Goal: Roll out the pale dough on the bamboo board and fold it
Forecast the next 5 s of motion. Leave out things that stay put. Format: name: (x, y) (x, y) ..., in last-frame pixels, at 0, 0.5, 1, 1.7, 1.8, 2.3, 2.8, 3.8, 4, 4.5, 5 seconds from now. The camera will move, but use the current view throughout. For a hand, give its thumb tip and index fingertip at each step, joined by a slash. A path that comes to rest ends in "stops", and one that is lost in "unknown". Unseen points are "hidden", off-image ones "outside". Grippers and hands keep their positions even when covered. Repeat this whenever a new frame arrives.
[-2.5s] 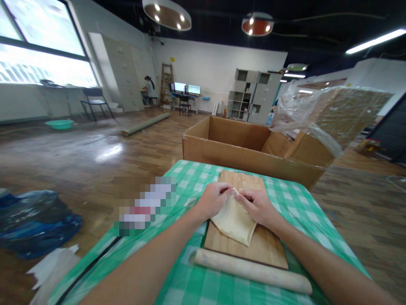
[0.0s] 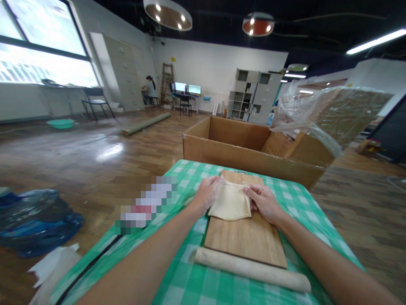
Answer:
pale dough sheet: (231, 202) (231, 203) (228, 198) (235, 214) (233, 209) (232, 210) (230, 208) (227, 196) (226, 195) (224, 192) (240, 203)
left hand: (225, 178)/(224, 186) (225, 178)/(225, 186) (220, 175)/(221, 181) (237, 189)/(237, 194) (234, 185)/(234, 190) (235, 186)/(232, 190) (233, 183)/(230, 188) (221, 175)/(220, 179) (219, 174)/(218, 179) (216, 172)/(215, 177) (229, 183)/(232, 189)
right hand: (243, 188)/(247, 200) (245, 187)/(251, 203) (241, 193)/(245, 203) (247, 184)/(239, 188) (247, 186)/(240, 188) (242, 191)/(240, 199) (242, 191)/(240, 200) (239, 194)/(240, 207) (238, 198)/(238, 207) (237, 201)/(238, 208) (257, 192)/(250, 191)

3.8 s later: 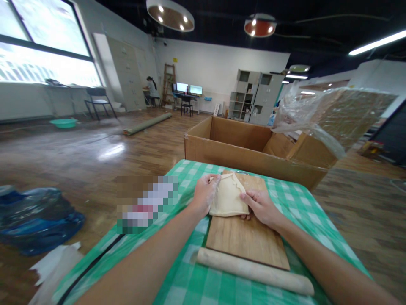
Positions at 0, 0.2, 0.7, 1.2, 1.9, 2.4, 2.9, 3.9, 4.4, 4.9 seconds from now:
pale dough sheet: (228, 197) (227, 195) (226, 192) (242, 204) (243, 209) (244, 211) (243, 215) (249, 213) (243, 217) (242, 214)
left hand: (223, 175)/(222, 180) (221, 174)/(220, 179) (218, 172)/(217, 177) (231, 183)/(234, 189) (229, 194)/(225, 189) (228, 197)/(226, 197) (241, 212)/(240, 194) (239, 208)/(241, 192) (243, 213)/(243, 193) (241, 212)/(241, 196)
right hand: (241, 194)/(241, 208) (240, 198)/(239, 208) (239, 201)/(240, 209) (259, 193)/(252, 191) (257, 211)/(268, 218) (257, 208)/(270, 217) (241, 205)/(236, 192) (249, 205)/(240, 188) (239, 208)/(238, 190) (240, 206)/(242, 189)

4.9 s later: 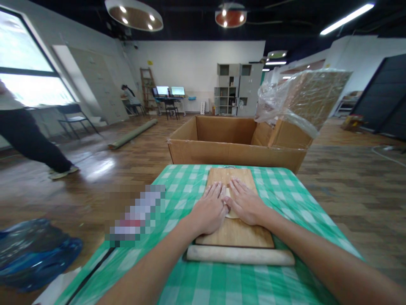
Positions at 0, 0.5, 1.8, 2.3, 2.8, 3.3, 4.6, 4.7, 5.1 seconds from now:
wooden rolling pin: (240, 255) (240, 255) (240, 255) (240, 255) (240, 255) (240, 255) (233, 195) (232, 189) (231, 193)
left hand: (227, 205)/(227, 190) (230, 205)/(230, 189) (229, 212)/(232, 188) (227, 205)/(224, 188) (226, 204)/(224, 187) (232, 207)/(230, 189) (215, 197)/(216, 197) (212, 191)/(215, 191) (221, 193)/(224, 185)
right hand: (226, 200)/(228, 184) (227, 210)/(227, 186) (230, 216)/(230, 188) (233, 209)/(234, 187) (235, 207)/(236, 187) (235, 207)/(238, 188) (243, 207)/(247, 210) (244, 198)/(245, 200) (240, 196)/(236, 191)

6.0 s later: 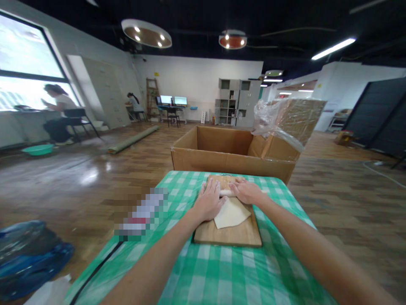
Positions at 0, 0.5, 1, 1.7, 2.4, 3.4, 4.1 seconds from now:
wooden rolling pin: (228, 193) (231, 197) (232, 186) (233, 201) (233, 204) (230, 206) (231, 197)
left hand: (226, 197)/(222, 184) (230, 202)/(224, 190) (232, 183)/(227, 180) (232, 209)/(225, 195) (229, 219)/(224, 198) (225, 219)/(221, 199) (226, 193)/(226, 189)
right hand: (232, 187)/(233, 187) (234, 197)/(233, 190) unknown

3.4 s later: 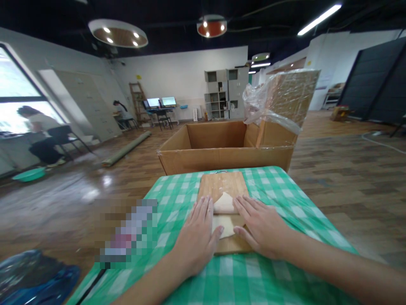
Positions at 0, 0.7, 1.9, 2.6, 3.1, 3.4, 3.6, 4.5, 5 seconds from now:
wooden rolling pin: (226, 208) (227, 196) (225, 207) (229, 195) (229, 197) (228, 189) (228, 193) (228, 198) (230, 205)
left hand: (221, 225)/(215, 201) (220, 193)/(221, 189) (218, 216)/(216, 194) (223, 191)/(222, 189) (223, 197)/(218, 192) (221, 185)/(219, 185) (223, 191)/(218, 186) (221, 200)/(218, 194) (228, 222)/(222, 198)
right hand: (235, 227)/(233, 201) (232, 197)/(235, 189) (229, 234)/(232, 203) (235, 193)/(236, 188) (233, 195)/(231, 189) unknown

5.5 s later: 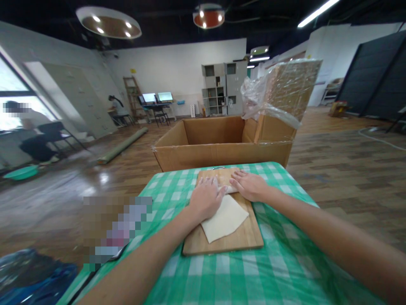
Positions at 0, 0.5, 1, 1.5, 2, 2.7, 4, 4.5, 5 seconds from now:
pale dough sheet: (225, 217) (225, 217) (225, 217) (222, 207) (229, 220) stops
wooden rolling pin: (228, 189) (229, 206) (228, 195) (239, 181) (226, 205) (220, 197) (224, 206) (222, 200) (222, 193)
left hand: (226, 190)/(220, 186) (224, 227)/(221, 198) (220, 231)/(216, 199) (227, 227)/(219, 212) (209, 214)/(212, 207) (209, 189)/(208, 191) (220, 210)/(211, 193) (219, 196)/(212, 191) (215, 188)/(214, 190)

